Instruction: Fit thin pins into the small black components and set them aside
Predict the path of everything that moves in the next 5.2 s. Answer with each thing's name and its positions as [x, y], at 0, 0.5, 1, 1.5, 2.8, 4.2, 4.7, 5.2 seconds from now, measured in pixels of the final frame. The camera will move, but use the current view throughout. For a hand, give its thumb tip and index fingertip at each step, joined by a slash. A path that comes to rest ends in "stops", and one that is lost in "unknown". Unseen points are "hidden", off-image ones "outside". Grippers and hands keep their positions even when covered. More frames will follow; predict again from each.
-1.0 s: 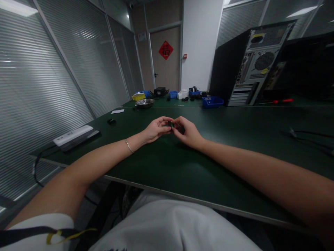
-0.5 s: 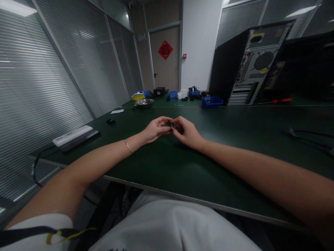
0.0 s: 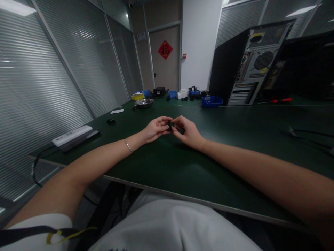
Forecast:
small black component: [170, 125] [169, 125] [169, 126] [170, 126] [103, 109] [160, 124] [166, 126] [165, 126]
thin metal tool with dark handle: [179, 129] [179, 128] [179, 129] [178, 129] [177, 139] [182, 129] [176, 129] [176, 129]
left hand: [169, 128]/[171, 120] [168, 128]/[171, 120] [169, 128]/[171, 120] [169, 128]/[170, 121] [103, 109]/[102, 109] [159, 125]/[164, 121] [165, 129]/[170, 125] [166, 129]/[170, 125]
right hand: [175, 130]/[174, 126] [174, 130]/[173, 125] [174, 131]/[173, 126] [174, 131]/[172, 127] [175, 141]/[171, 139] [183, 131]/[179, 127] [176, 132]/[172, 127] [176, 132]/[171, 128]

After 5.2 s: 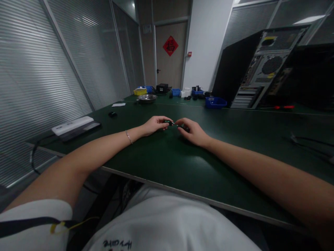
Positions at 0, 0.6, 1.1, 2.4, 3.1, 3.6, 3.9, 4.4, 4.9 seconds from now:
left hand: [170, 125]/[173, 122] [170, 124]/[173, 121] [170, 124]/[174, 121] [169, 122]/[175, 121] [167, 120]/[169, 117] [168, 120]/[165, 117] [168, 119]/[163, 116] [166, 116]/[165, 114] [166, 117]/[165, 114]

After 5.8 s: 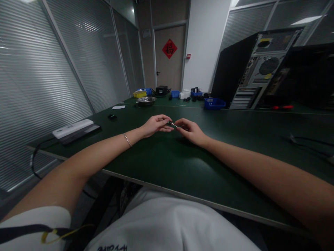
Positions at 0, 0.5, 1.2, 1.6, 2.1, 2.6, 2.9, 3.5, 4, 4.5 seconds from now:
small black component: [169, 124] [170, 126] [105, 104] [114, 102] [126, 101] [168, 120] [170, 123] [170, 123] [170, 125] [170, 122]
left hand: [168, 121]/[170, 121] [168, 124]/[172, 124] [104, 103]/[102, 102] unknown

